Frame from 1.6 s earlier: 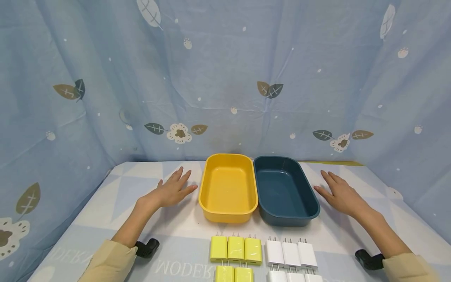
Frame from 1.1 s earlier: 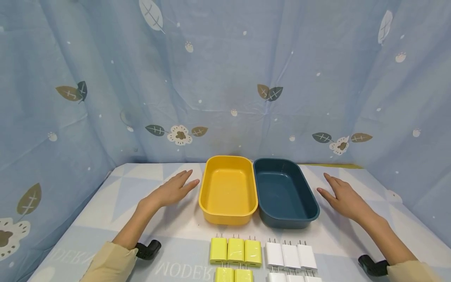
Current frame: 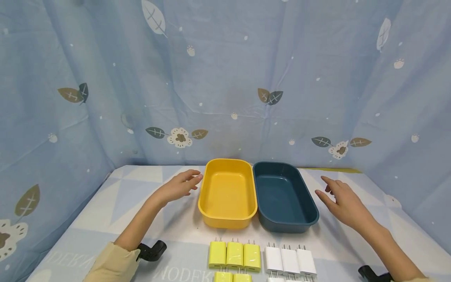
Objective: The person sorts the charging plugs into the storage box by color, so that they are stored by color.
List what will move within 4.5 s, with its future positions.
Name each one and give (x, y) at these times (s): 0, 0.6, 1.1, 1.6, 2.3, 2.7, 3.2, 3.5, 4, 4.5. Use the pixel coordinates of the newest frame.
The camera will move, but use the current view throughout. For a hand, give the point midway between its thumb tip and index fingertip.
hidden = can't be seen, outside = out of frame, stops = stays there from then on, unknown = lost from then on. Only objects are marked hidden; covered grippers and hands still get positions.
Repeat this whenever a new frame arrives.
left hand: (199, 176) (199, 180) (201, 184) (203, 188) stops
right hand: (317, 186) (310, 187) (301, 194) (293, 201) (269, 220) (255, 239) (251, 250) (250, 255) (248, 258) (248, 260)

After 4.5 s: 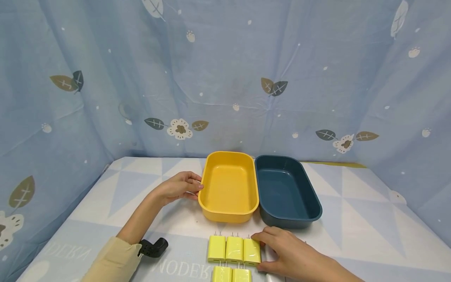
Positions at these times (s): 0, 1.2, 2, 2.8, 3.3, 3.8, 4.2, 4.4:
yellow charging plug: (252, 251) (252, 247) (244, 221) (228, 193) (223, 194) (218, 196) (215, 196) (214, 196)
right hand: (249, 256) (251, 251) (244, 224) (228, 197) (223, 196) (218, 197) (215, 198) (214, 198)

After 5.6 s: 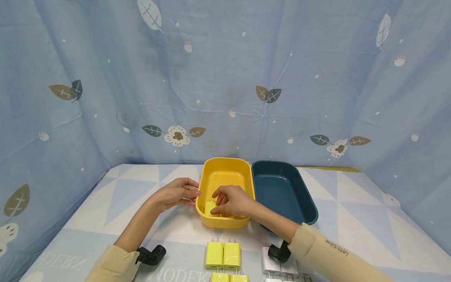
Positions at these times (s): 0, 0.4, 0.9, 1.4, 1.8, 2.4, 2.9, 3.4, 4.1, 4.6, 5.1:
yellow charging plug: (239, 279) (239, 279) (239, 279) (239, 279) (239, 279) (239, 279) (239, 279) (239, 281) (240, 281) (242, 277) (238, 251)
right hand: (210, 206) (213, 197) (214, 221) (220, 275) outside outside outside outside outside outside (237, 252)

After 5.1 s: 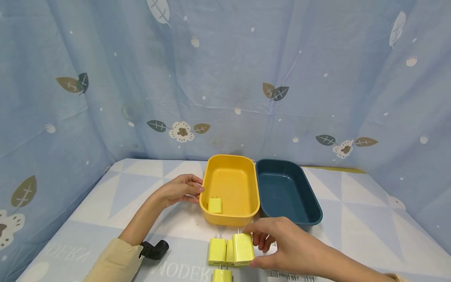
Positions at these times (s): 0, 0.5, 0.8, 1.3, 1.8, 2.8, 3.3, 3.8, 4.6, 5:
yellow charging plug: (243, 249) (241, 235) (239, 229) (239, 218) (237, 207) (230, 203) (228, 204) (226, 207) stops
right hand: (242, 250) (241, 237) (239, 231) (239, 220) (237, 209) (230, 204) (228, 206) (226, 206) (229, 205) (227, 228)

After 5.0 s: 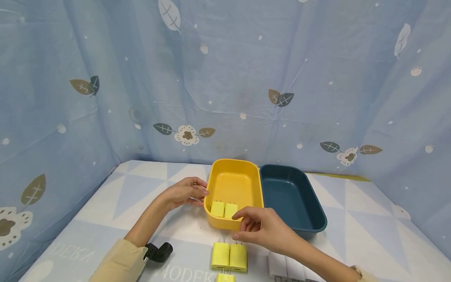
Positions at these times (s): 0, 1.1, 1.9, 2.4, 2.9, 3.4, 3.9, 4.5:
yellow charging plug: (238, 258) (238, 258) (238, 258) (238, 257) (240, 255) (241, 251) (246, 232) (251, 211)
right hand: (232, 231) (238, 262) (236, 261) (236, 260) (238, 257) (240, 253) (245, 234) (251, 212)

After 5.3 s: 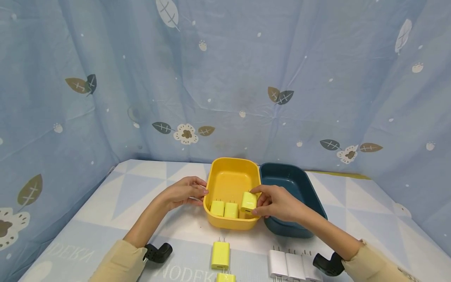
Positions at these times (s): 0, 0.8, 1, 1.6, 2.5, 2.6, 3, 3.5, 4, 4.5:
yellow charging plug: (249, 202) (247, 211) stops
right hand: (249, 203) (247, 205) (248, 206) (245, 212) (232, 238) (231, 241) (227, 252) (222, 254) (219, 255) (219, 258)

